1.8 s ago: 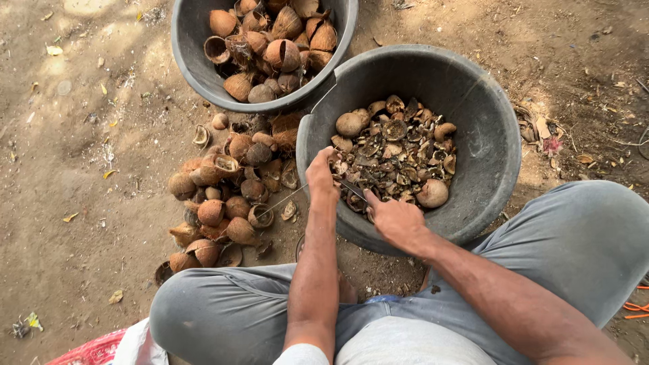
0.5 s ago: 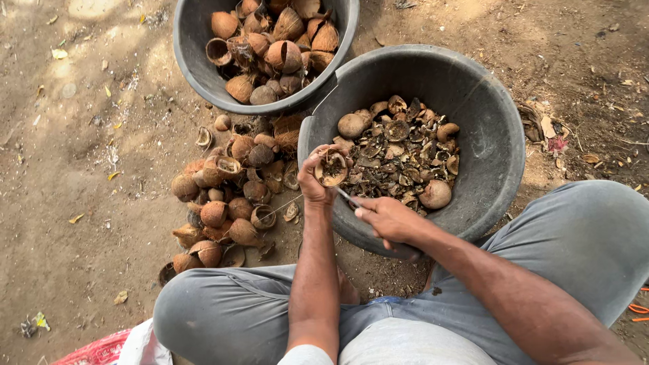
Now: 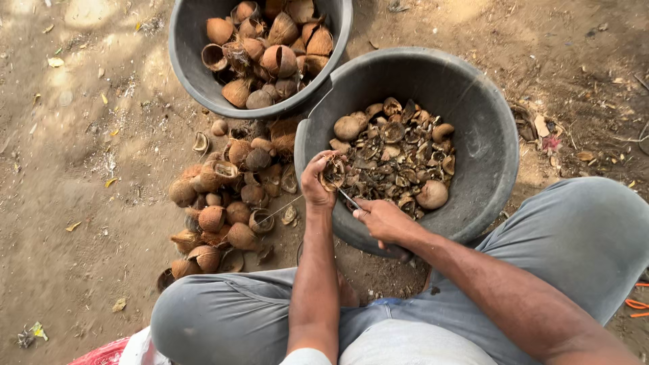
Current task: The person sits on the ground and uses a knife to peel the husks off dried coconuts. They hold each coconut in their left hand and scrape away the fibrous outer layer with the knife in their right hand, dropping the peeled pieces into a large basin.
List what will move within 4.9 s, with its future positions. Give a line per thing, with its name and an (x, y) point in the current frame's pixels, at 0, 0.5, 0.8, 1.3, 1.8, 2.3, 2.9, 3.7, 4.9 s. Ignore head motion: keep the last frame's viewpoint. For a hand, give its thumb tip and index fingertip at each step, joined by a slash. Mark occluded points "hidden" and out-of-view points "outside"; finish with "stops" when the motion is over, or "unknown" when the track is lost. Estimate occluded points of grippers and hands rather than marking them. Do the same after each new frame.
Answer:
knife: (351, 200) (357, 194) (354, 191) (358, 194) (354, 194) (361, 186) (353, 190) (354, 195) (353, 188)
right hand: (356, 211)/(350, 197) (372, 214)/(373, 194) (375, 209)/(371, 188) (371, 208)/(368, 196) (358, 203)/(350, 192) (390, 206)/(379, 183) (378, 212)/(370, 187) (369, 210)/(369, 197) (365, 204)/(361, 189)

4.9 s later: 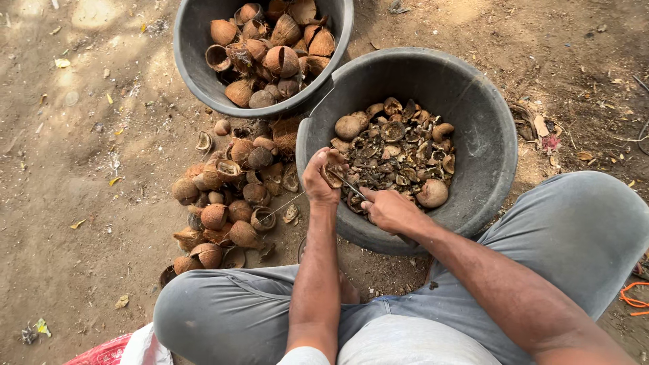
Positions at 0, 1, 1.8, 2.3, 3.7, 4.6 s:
knife: (353, 189) (353, 197) (353, 197) (356, 197) (366, 162) (354, 160)
small round coconut shell: (334, 171) (335, 174) (332, 172) (333, 175) (293, 152) hidden
left hand: (322, 156)/(328, 147) (329, 161)/(331, 154) (323, 158)/(328, 158) (326, 158)/(331, 152) (264, 150)/(273, 150) (137, 214)/(130, 215)
right hand: (365, 204)/(360, 190) (356, 209)/(351, 204) (355, 209)/(355, 204) (365, 208)/(362, 193) (381, 184)/(380, 157) (372, 182)/(367, 155)

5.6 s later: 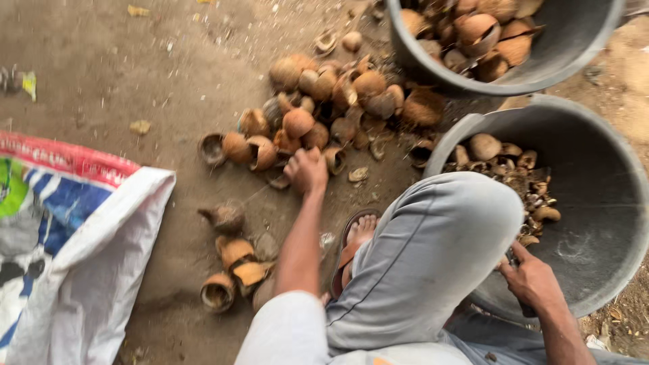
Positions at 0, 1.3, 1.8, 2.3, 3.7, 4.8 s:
knife: (515, 266) (604, 267) (562, 255) (532, 251) (526, 250) (506, 236)
pointed tan coconut shell: hidden (402, 62) (535, 196) (524, 190) (514, 197) (502, 198)
left hand: (320, 153)/(304, 154) (369, 18)/(395, 28) (511, 160)/(525, 160) (509, 164)/(515, 162) (500, 179)/(505, 170) (488, 166)/(492, 169)
right hand: (503, 266)/(511, 245) (592, 286)/(599, 249) (566, 292)/(570, 260) (542, 300)/(546, 269) (553, 304)/(540, 266) (511, 269)/(503, 247)

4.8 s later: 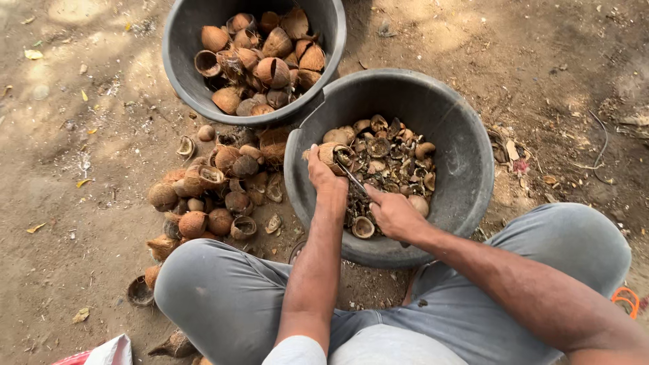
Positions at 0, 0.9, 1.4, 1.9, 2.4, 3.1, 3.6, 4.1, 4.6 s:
knife: (356, 181) (364, 182) (359, 173) (382, 163) (360, 188) (356, 192) (363, 187) (361, 178) (360, 184)
pointed tan coconut shell: (332, 158) (333, 154) (322, 157) (330, 144) (324, 158) (336, 160) (326, 160) (335, 165) (320, 161)
left hand: (311, 143)/(321, 141) (324, 145)/(321, 145) (297, 146)/(310, 147) (328, 139)/(305, 132) (303, 150)/(320, 134) (319, 150)/(324, 141) (305, 147)/(318, 139) (312, 156)/(324, 147) (298, 150)/(310, 140)
right hand: (374, 202)/(365, 189) (383, 199)/(370, 175) (374, 201)/(372, 178) (409, 198)/(404, 173) (385, 211)/(375, 192) (368, 207)/(356, 187) (390, 215)/(378, 187) (387, 208)/(376, 177) (392, 206)/(378, 185)

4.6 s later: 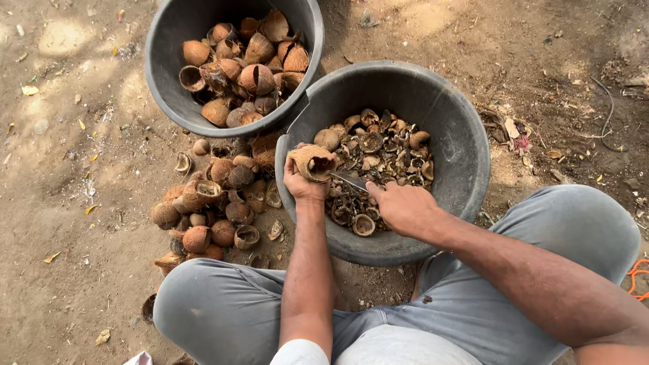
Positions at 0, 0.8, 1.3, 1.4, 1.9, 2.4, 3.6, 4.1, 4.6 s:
pointed tan coconut shell: (313, 162) (336, 164) (327, 165) (325, 164) (334, 164) (319, 162) (336, 166) (323, 162) (332, 167)
left hand: (289, 154)/(300, 143) (313, 151)/(325, 144) (309, 149)/(320, 147) (307, 150)/(317, 147) (321, 155)/(323, 154) (297, 157)/(312, 144) (318, 155)/(325, 150) (302, 151)/(318, 142) (314, 156)/(320, 150)
right hand: (386, 201)/(370, 180) (365, 200)/(348, 188) (385, 197)/(370, 183) (389, 200)/(376, 191) (386, 208)/(369, 195) (379, 192)/(363, 179) (374, 205)/(359, 195) (371, 203)/(354, 187) (365, 205)/(356, 193)

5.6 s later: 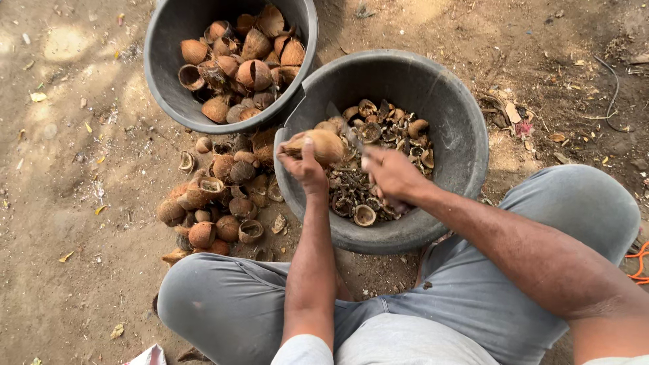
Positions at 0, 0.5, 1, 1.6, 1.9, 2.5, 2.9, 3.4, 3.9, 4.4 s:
knife: (350, 137) (349, 171) (359, 169) (354, 164) (348, 168) (340, 151) (336, 163) (356, 163) (358, 169) (351, 179)
pointed tan coconut shell: (318, 147) (318, 156) (335, 163) (316, 150) (320, 152) (330, 153) (314, 156) (335, 159) (341, 167) (339, 166)
left hand: (307, 140)/(287, 137) (298, 158)/(308, 143) (321, 151)/(324, 149) (301, 137)/(284, 145) (310, 147)/(290, 143) (300, 139)/(321, 134) (291, 149)/(309, 144) (315, 145)/(326, 142) (323, 153)/(331, 154) (320, 148)/(330, 150)
right hand: (364, 162)/(358, 145) (375, 189)/(366, 181) (382, 182)/(358, 169) (386, 172)/(367, 163) (369, 180)/(356, 165) (366, 171)/(358, 154) (368, 182)/(356, 166) (372, 175)/(366, 164) (382, 177)/(370, 171) (378, 184)/(368, 182)

